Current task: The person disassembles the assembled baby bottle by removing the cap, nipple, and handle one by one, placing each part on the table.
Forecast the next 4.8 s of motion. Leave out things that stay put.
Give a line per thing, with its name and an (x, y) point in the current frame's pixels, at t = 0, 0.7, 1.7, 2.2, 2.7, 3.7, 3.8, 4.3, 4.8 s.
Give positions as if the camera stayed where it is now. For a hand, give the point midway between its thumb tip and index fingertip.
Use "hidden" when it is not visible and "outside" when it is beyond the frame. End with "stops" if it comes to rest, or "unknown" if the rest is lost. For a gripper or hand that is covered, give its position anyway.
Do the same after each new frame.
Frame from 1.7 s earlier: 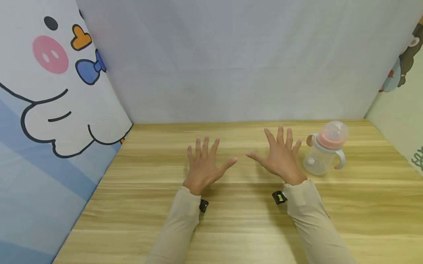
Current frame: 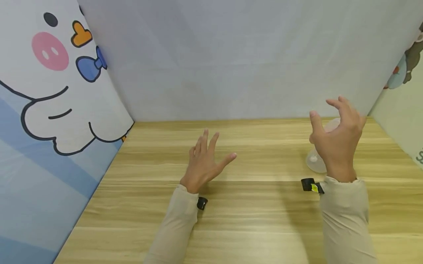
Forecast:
clear baby bottle with pale blue handles: (318, 156) (318, 156) (319, 153) (313, 143) (291, 139) (242, 151) (238, 153) (231, 164) (233, 166)
clear dome bottle cap: (333, 125) (333, 125) (337, 126) (335, 121) (312, 117) (270, 127) (266, 129) (256, 136) (257, 134)
bottle nipple with pink screw collar: hidden hidden (326, 135) (323, 128) (301, 125) (265, 135) (261, 137) (253, 144) (252, 145)
right hand: (310, 108) (324, 113) (323, 121) (319, 112) (297, 110) (262, 120) (259, 121) (251, 127) (248, 129)

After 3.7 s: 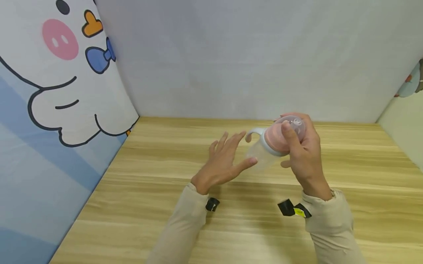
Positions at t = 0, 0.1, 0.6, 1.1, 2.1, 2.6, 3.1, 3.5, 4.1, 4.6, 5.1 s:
clear baby bottle with pale blue handles: (263, 153) (259, 154) (248, 165) (248, 168) (251, 165) (257, 167) (258, 170) (260, 172) (261, 174) (257, 171) (254, 168)
clear dome bottle cap: (291, 129) (286, 131) (278, 138) (277, 136) (278, 133) (282, 133) (279, 136) (280, 136) (284, 137) (279, 136) (279, 133)
bottle nipple with pink screw collar: (279, 137) (275, 139) (267, 146) (266, 147) (268, 143) (273, 143) (273, 146) (273, 147) (274, 151) (270, 148) (268, 146)
left hand: (247, 143) (247, 143) (250, 146) (255, 156) (258, 155) (262, 156) (263, 157) (265, 157) (266, 159) (260, 157) (259, 154)
right hand: (275, 122) (272, 122) (264, 128) (262, 129) (266, 125) (273, 123) (275, 124) (276, 125) (280, 124) (274, 125) (267, 125)

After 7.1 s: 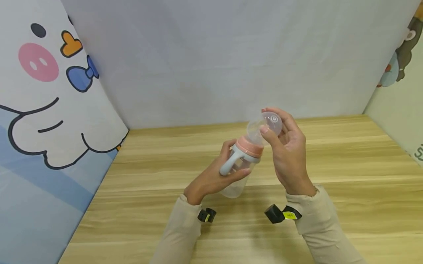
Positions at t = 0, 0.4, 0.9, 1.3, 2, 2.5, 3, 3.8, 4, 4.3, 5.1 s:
clear dome bottle cap: (265, 127) (268, 125) (275, 122) (280, 121) (284, 121) (286, 121) (289, 121) (294, 122) (297, 122) (301, 122) (309, 124)
right hand: (258, 119) (261, 118) (266, 115) (271, 113) (276, 114) (278, 114) (281, 113) (285, 114) (287, 114) (291, 113) (299, 116)

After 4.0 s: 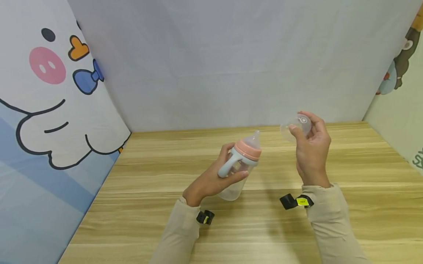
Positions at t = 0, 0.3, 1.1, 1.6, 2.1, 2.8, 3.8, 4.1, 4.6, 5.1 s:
clear dome bottle cap: (297, 128) (300, 127) (309, 130) (312, 130) (314, 130) (313, 132) (315, 135) (314, 135) (313, 138) (314, 142)
right hand: (287, 119) (291, 119) (299, 121) (302, 121) (303, 121) (302, 122) (305, 125) (304, 127) (303, 130) (305, 134)

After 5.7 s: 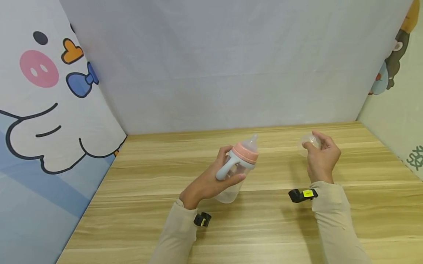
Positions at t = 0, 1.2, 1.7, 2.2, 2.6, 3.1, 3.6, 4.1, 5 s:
clear dome bottle cap: (310, 145) (310, 150) (309, 153) (309, 156) stops
right hand: (300, 136) (301, 142) (300, 144) (300, 147) (299, 148) (300, 149) (302, 147) (305, 131) (291, 111)

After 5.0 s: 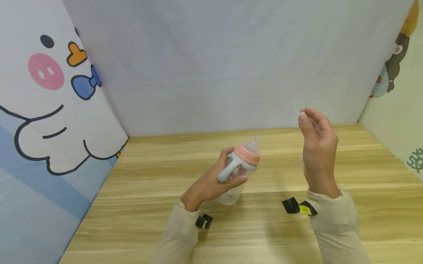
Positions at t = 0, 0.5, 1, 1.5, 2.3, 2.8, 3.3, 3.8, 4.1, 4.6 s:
clear baby bottle with pale blue handles: (236, 175) (236, 175) (237, 176) (239, 177) (238, 178) (236, 179) (236, 166) (235, 167) (234, 168) (233, 163)
bottle nipple with pink screw collar: (249, 152) (249, 152) (250, 153) (251, 153) (254, 150) (252, 151) (252, 138) (250, 139) (248, 138) (245, 135)
left hand: (239, 161) (239, 160) (240, 160) (241, 162) (242, 162) (240, 163) (241, 150) (240, 152) (238, 152) (235, 148)
right hand: (294, 114) (272, 120) (257, 127) (245, 134) (237, 142) (232, 143) (232, 133) (230, 135) (232, 134) (242, 131)

